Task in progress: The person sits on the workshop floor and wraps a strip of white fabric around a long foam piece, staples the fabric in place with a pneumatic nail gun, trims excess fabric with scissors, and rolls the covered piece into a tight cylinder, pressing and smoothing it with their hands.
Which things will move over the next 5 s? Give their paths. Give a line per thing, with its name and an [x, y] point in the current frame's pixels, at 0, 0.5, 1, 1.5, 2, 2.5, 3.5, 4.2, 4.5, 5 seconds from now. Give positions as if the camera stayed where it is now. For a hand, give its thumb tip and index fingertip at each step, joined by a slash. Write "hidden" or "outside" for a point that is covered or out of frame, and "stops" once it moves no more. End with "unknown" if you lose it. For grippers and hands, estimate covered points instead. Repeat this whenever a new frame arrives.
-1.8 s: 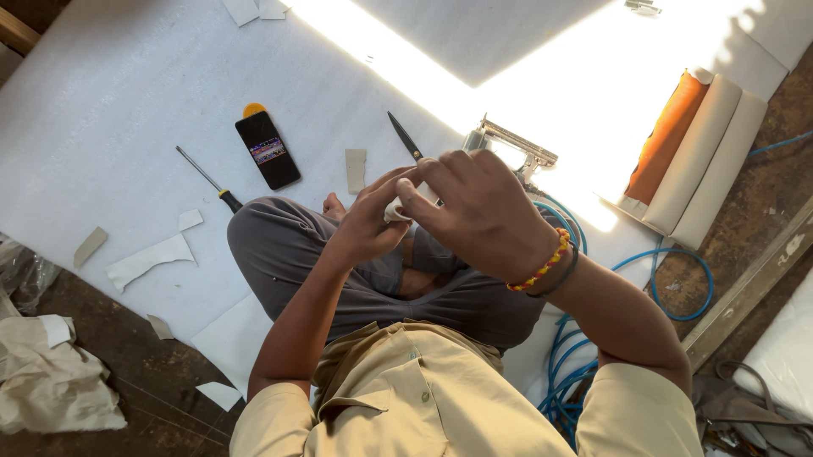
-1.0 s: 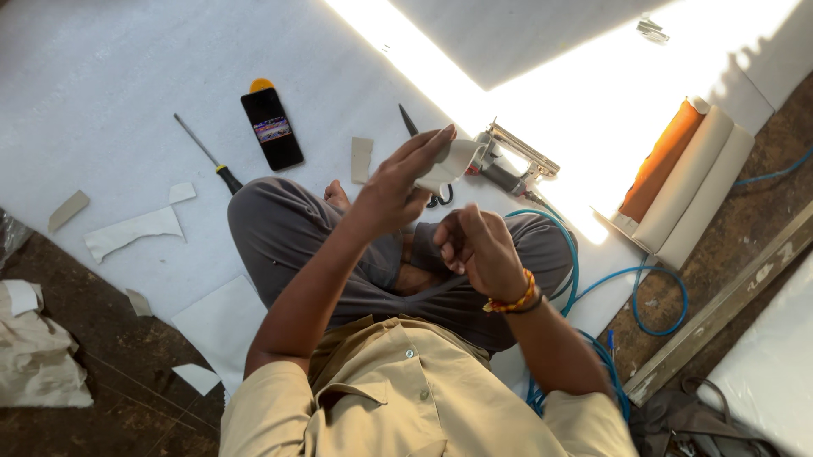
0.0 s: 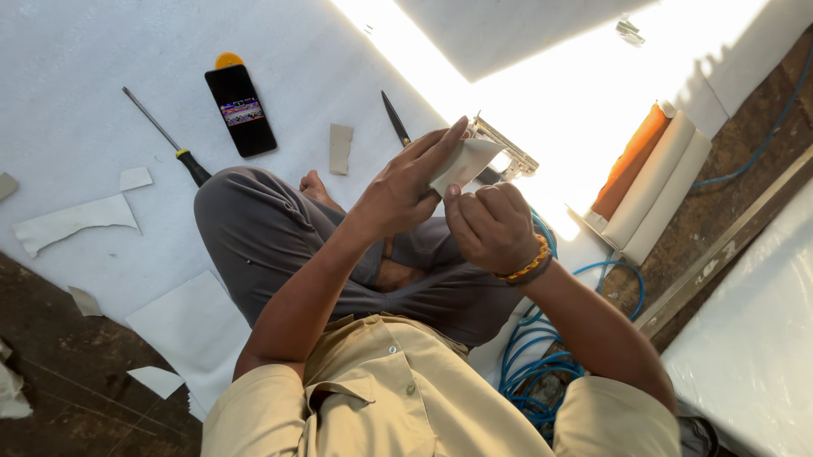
white fabric-covered foam piece: [462, 165] [465, 152] [500, 132] [489, 138] [464, 109] [444, 94] [437, 184] [431, 216] [408, 181] [370, 148]
grey pneumatic nail gun: [503, 152] [503, 152] [503, 152] [503, 152] [503, 152] [503, 152] [503, 152] [503, 152] [475, 150] [485, 149]
left hand: [437, 188]/[466, 114] [440, 181]/[466, 107] [464, 173]/[480, 104] [463, 174]/[485, 101] [443, 144]/[462, 63] [437, 126]/[422, 72] [436, 206]/[425, 147] [426, 235]/[422, 181] [399, 201]/[393, 151] [369, 156]/[360, 112]
right hand: [454, 199]/[447, 189] [470, 198]/[475, 191] [472, 175]/[486, 176] [482, 168]/[483, 167] [452, 132]/[459, 115] [439, 121]/[447, 101] [415, 210]/[429, 212] [417, 237]/[430, 244] [478, 150]/[497, 138] [468, 175]/[483, 156]

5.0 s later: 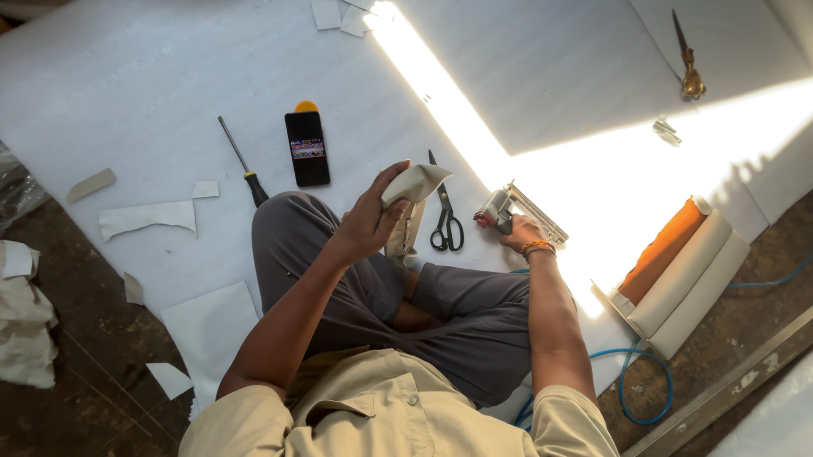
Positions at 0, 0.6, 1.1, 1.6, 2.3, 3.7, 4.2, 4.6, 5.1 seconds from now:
white fabric-covered foam piece: [409, 197] [425, 200] [436, 200] [425, 195] [404, 248] [461, 305] [463, 296] [459, 288] [458, 278]
grey pneumatic nail gun: [514, 216] [477, 272] [467, 269] [461, 264] [525, 225] [520, 238] stops
left hand: [407, 203]/[406, 165] [423, 213]/[422, 169] [419, 223]/[429, 173] [419, 214]/[410, 158] [407, 255]/[398, 222] [520, 369]/[520, 366] [512, 348]/[506, 347] [498, 326]/[493, 332] [498, 326]/[491, 323]
right hand: [496, 238]/[512, 222] [489, 280]/[497, 257] [474, 282]/[476, 257] [463, 297]/[469, 253] [506, 244]/[523, 214] [525, 388]/[535, 367] [529, 351]/[524, 358] [509, 329]/[502, 337] [494, 322]/[491, 332]

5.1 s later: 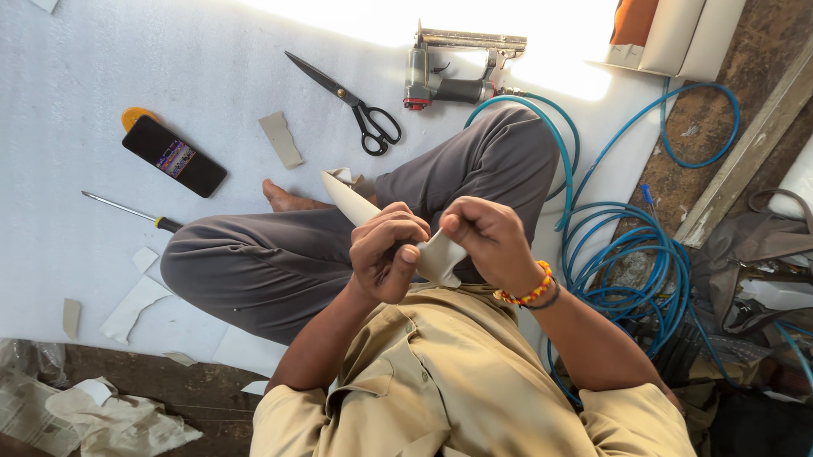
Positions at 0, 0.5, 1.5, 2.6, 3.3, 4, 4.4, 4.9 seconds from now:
white fabric-covered foam piece: [363, 213] [366, 204] [262, 221] [266, 193] [279, 193] [277, 185] [278, 191] [261, 200]
left hand: [420, 249]/[422, 239] [445, 254]/[431, 234] [275, 264]/[220, 218] [237, 243]/[230, 215] [258, 247]/[246, 220] [229, 233]/[216, 196] [258, 210]/[232, 194] [277, 185]/[245, 174]
right hand: [439, 222]/[446, 231] [447, 214]/[454, 224] [256, 236]/[270, 240] [250, 254]/[262, 233] [255, 251]/[277, 246] [243, 219]/[263, 222] [258, 215]/[270, 217] [288, 192]/[297, 199]

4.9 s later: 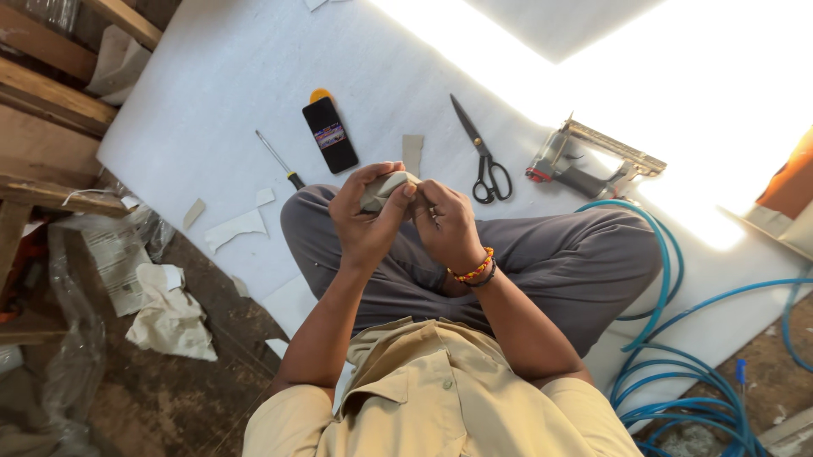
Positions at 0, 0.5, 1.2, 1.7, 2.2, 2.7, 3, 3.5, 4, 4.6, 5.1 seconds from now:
white fabric-covered foam piece: [390, 190] [401, 188] [393, 183] [400, 188] [404, 184] [402, 187] [399, 188] [412, 189] [410, 191] [421, 199] [429, 211]
grey pneumatic nail gun: [587, 163] [577, 158] [563, 119] [452, 200] [458, 198] [447, 189] [517, 119] [590, 153] [581, 157] stops
left hand: [408, 185]/[391, 166] [395, 159]/[350, 150] [389, 139]/[343, 132] [406, 156]/[363, 145] [412, 153]/[366, 140] [403, 146]/[356, 136] [406, 152]/[355, 126] [418, 184]/[401, 137] [417, 181]/[412, 140] [430, 210]/[435, 200] [443, 227]/[439, 216]
right hand: [412, 194]/[415, 203] [551, 165]/[574, 139] [558, 148]/[573, 137] [456, 231]/[462, 185] [461, 223]/[467, 183] [456, 218]/[455, 181] [525, 144]/[543, 122] [516, 157]/[524, 135] [422, 183]/[406, 170] [450, 243]/[454, 224] [458, 218]/[446, 215]

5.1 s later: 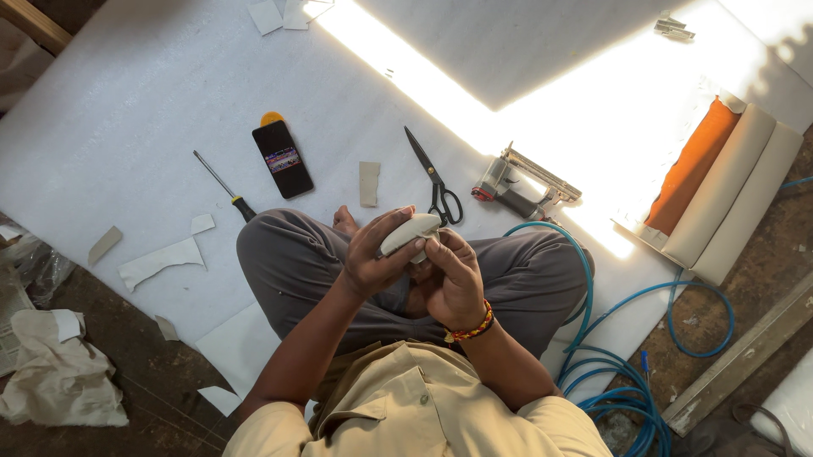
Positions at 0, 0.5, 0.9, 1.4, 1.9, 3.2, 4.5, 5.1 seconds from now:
white fabric-covered foam piece: [410, 234] [409, 226] [408, 225] [395, 219] [370, 208] [356, 193] [386, 213] [389, 209]
grey pneumatic nail gun: [521, 185] [521, 185] [521, 185] [521, 185] [518, 181] [422, 228] [507, 172] [507, 172]
left hand: [424, 249]/[423, 238] [422, 242]/[416, 234] [419, 246]/[397, 197] [416, 215]/[402, 195] [371, 192]/[350, 180] [374, 189]/[354, 171] [388, 235]/[385, 186] [401, 230]/[382, 179]
right hand: [438, 240]/[426, 237] [427, 236]/[417, 235] [428, 234]/[419, 233] [454, 201]/[454, 202] [513, 206]/[516, 191] [422, 255]/[427, 243] [399, 218]/[388, 227] [398, 220]/[395, 227]

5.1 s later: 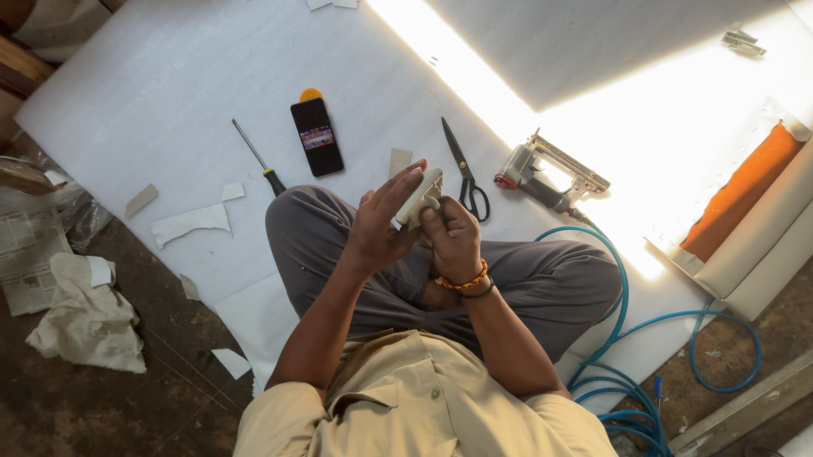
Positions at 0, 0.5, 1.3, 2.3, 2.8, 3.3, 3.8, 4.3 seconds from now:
white fabric-covered foam piece: [420, 199] [412, 208] [399, 192] [377, 172] [379, 172] [395, 206] [470, 286] [500, 275]
grey pneumatic nail gun: [546, 176] [546, 176] [544, 168] [435, 222] [439, 222] [543, 137] [559, 196] [571, 202]
left hand: [430, 222]/[419, 169] [424, 214]/[416, 175] [405, 183]/[391, 153] [391, 175]/[373, 144] [391, 178]/[374, 146] [413, 210]/[389, 169] [486, 309]/[499, 275] [526, 317]/[542, 263]
right hand: [427, 212]/[423, 219] [419, 225]/[412, 220] [532, 195]/[542, 181] [437, 250]/[449, 234] [437, 249]/[446, 232] [547, 179]/[567, 150] [560, 209]/[564, 197] [534, 329]/[602, 292]

